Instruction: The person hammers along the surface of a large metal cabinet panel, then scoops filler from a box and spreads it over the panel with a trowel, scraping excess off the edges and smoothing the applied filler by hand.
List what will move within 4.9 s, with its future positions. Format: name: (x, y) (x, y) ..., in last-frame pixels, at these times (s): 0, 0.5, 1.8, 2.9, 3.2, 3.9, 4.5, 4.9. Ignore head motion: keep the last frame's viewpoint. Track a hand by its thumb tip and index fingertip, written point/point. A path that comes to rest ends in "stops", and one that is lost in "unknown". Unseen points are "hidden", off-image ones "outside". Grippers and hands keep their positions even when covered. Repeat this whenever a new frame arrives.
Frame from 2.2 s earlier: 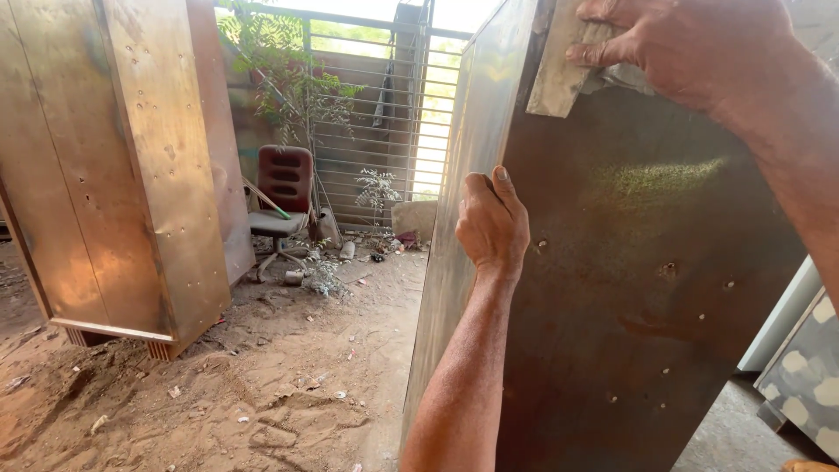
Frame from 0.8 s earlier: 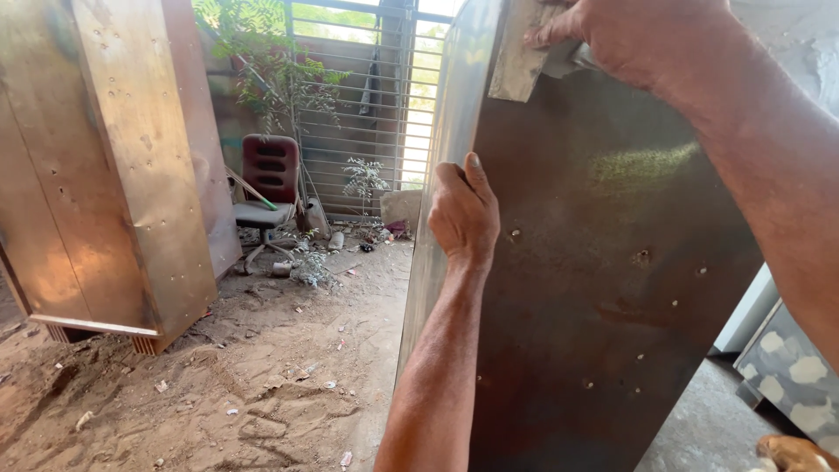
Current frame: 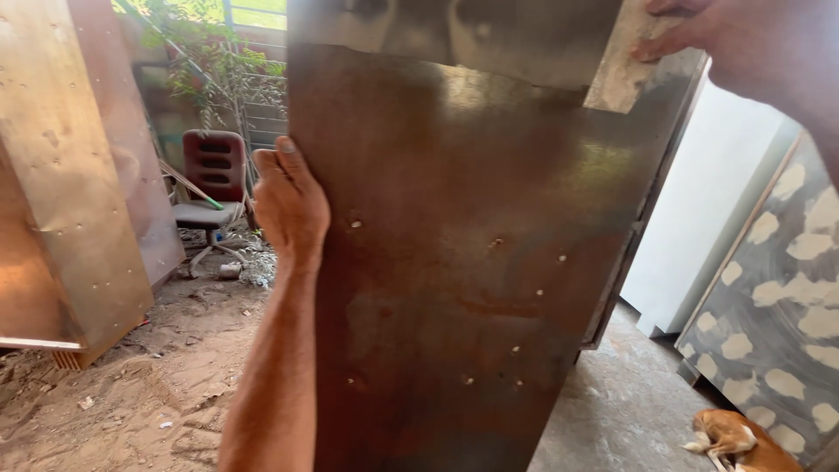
wide putty trowel: (629, 46) (687, 85) hidden (622, 192) (573, 153) (631, 172) (540, 165) (398, 153)
left hand: (283, 140)/(287, 162) (278, 141)/(279, 164) (334, 149)/(330, 174) (285, 146)/(283, 163) (298, 155)/(294, 154) (309, 282)/(300, 271) (313, 282)/(309, 274) (327, 294)/(327, 287)
right hand: (730, 50)/(650, 48) (749, 113)/(693, 74) unknown

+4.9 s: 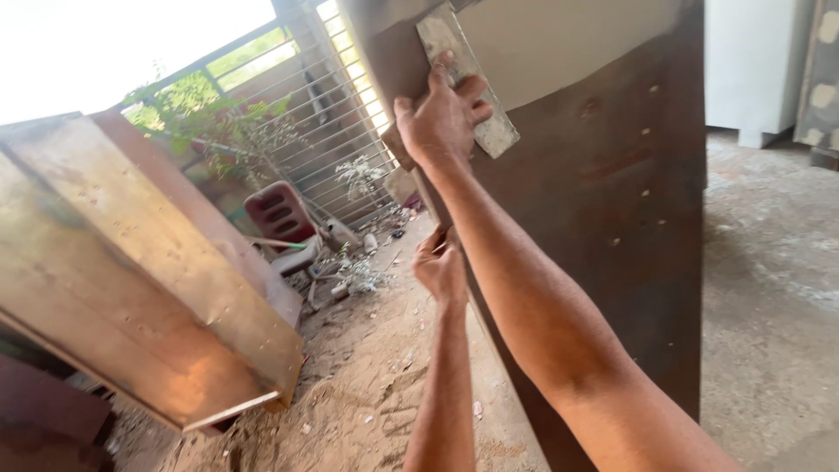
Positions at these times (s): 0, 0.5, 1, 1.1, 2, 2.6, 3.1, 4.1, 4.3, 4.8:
wide putty trowel: (461, 81) (436, 80) (432, 79) (408, 83) outside (645, 138) (657, 91) (517, 144) (470, 170) (474, 212)
left hand: (459, 229)/(454, 226) (454, 221)/(452, 224) (421, 203)/(441, 210) (421, 203)/(443, 212) (403, 224)/(437, 234) (395, 223)/(425, 234) (445, 251)/(437, 254) (462, 277)/(455, 261) (468, 270)/(461, 262) (470, 265)/(464, 260)
right hand: (399, 105)/(446, 55) (434, 154)/(439, 96) (487, 110)/(458, 120) (456, 103)/(436, 113) outside/(658, 3) (673, 187)/(633, 156) (643, 149)/(651, 108) (473, 181)/(509, 130) (413, 192)/(451, 152) (494, 233)/(502, 207)

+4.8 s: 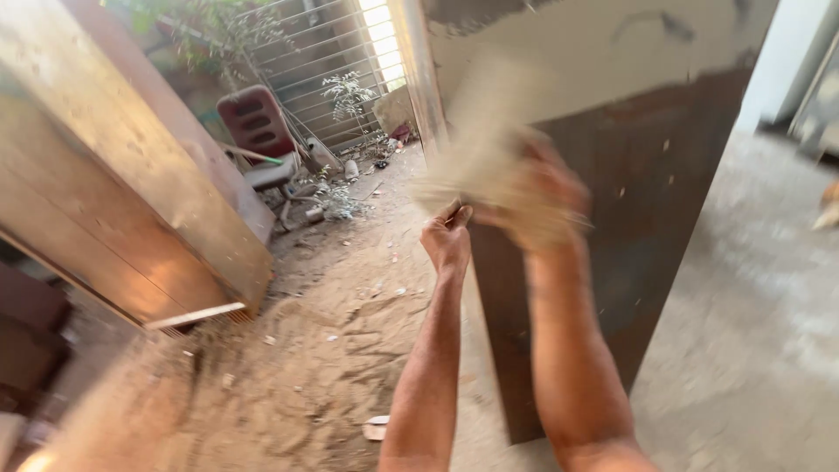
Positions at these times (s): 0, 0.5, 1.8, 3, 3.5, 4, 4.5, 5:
wide putty trowel: (482, 144) (604, 118) (684, 17) (628, 217) (715, 125) (601, 132) (471, 178) (599, 212)
left hand: (465, 202)/(459, 196) (477, 174)/(449, 166) (466, 183)/(450, 182) (439, 216)/(432, 211) (449, 227)/(445, 224) (455, 252)/(446, 224) (453, 256)/(457, 240) (474, 251)/(465, 232)
right hand: (501, 171)/(513, 143) (614, 168)/(575, 138) (726, 61)/(681, 68) (619, 242)/(616, 204) (695, 142)/(705, 107) (564, 156)/(594, 139) (414, 188)/(469, 159) (577, 223)/(590, 206)

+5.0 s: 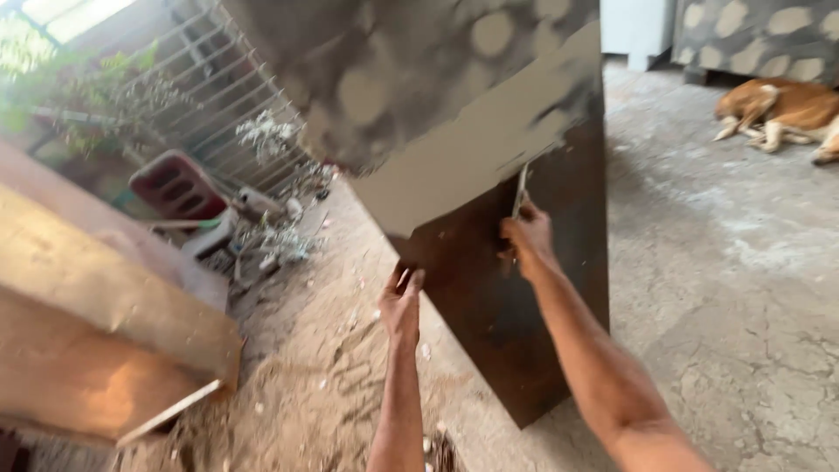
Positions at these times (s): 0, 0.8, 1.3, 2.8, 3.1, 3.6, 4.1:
wide putty trowel: (520, 199) (485, 123) (368, 248) (559, 168) (588, 145) (495, 207) (413, 273)
left hand: (418, 270)/(405, 254) (420, 275)/(413, 268) (421, 288)/(422, 280) (362, 254)/(349, 253) (304, 214)/(322, 217) (304, 207)/(332, 219) (315, 205)/(323, 203)
right hand: (503, 216)/(512, 195) (481, 157)/(488, 136) (362, 262)/(363, 245) (563, 197)/(569, 169) (573, 172)/(584, 151) (468, 238)/(492, 207) (362, 290)/(407, 249)

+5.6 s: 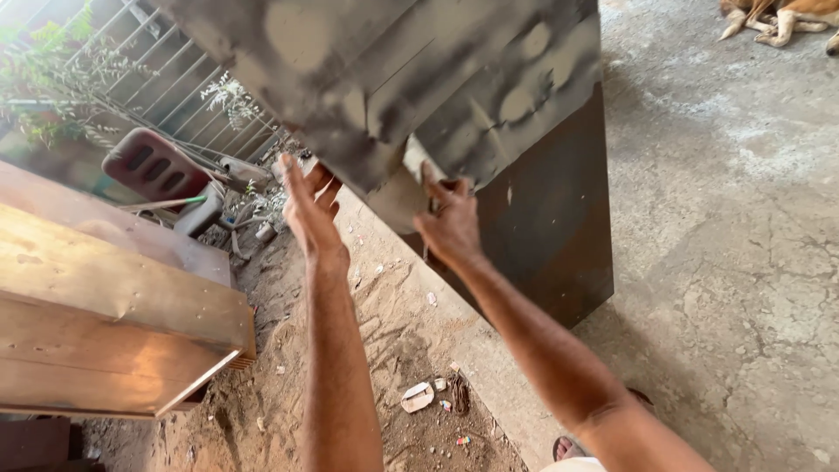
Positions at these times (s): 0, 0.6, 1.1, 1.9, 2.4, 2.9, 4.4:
wide putty trowel: (422, 170) (513, 229) (576, 233) (784, 452) (797, 427) (818, 394) (414, 287)
claw hammer: hidden hidden hidden outside outside hidden (531, 179)
left hand: (283, 163)/(284, 160) (342, 271)/(375, 262) (565, 280)/(574, 276) outside/(725, 460) outside (779, 439)/(790, 426) (451, 313)/(456, 291)
right hand: (421, 221)/(422, 172) (508, 256)/(509, 217) (582, 261)/(587, 225) outside outside outside (522, 190)/(528, 178)

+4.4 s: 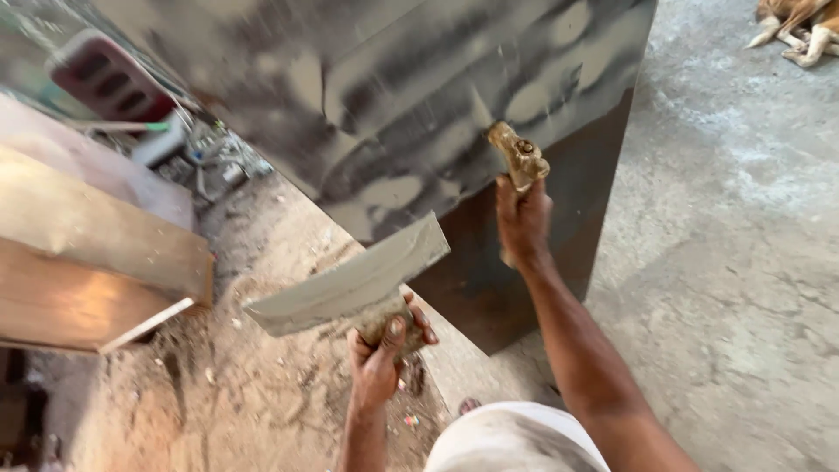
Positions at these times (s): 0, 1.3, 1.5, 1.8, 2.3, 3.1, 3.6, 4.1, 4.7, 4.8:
wide putty trowel: (357, 286) (343, 295) (360, 275) (383, 247) (377, 251) (391, 248) (430, 231) (472, 249) (564, 287) (576, 284)
claw hammer: (520, 173) (485, 223) (529, 220) (635, 35) outside outside (662, 4) (642, 385) hidden hidden
left hand: (397, 325)/(408, 297) (383, 334)/(396, 308) (401, 314)/(415, 288) (425, 291)/(437, 264) (424, 286)/(434, 261) (433, 278)/(442, 256) (465, 272)/(475, 249) (498, 317)/(499, 298) (518, 329)/(550, 325) (531, 323)/(559, 324)
right hand: (507, 184)/(517, 171) (472, 222)/(487, 212) (516, 214)/(528, 204) (613, 66)/(615, 56) outside outside (635, 34)/(636, 32) (622, 371)/(627, 389) (626, 378)/(617, 346) (590, 351)/(591, 304)

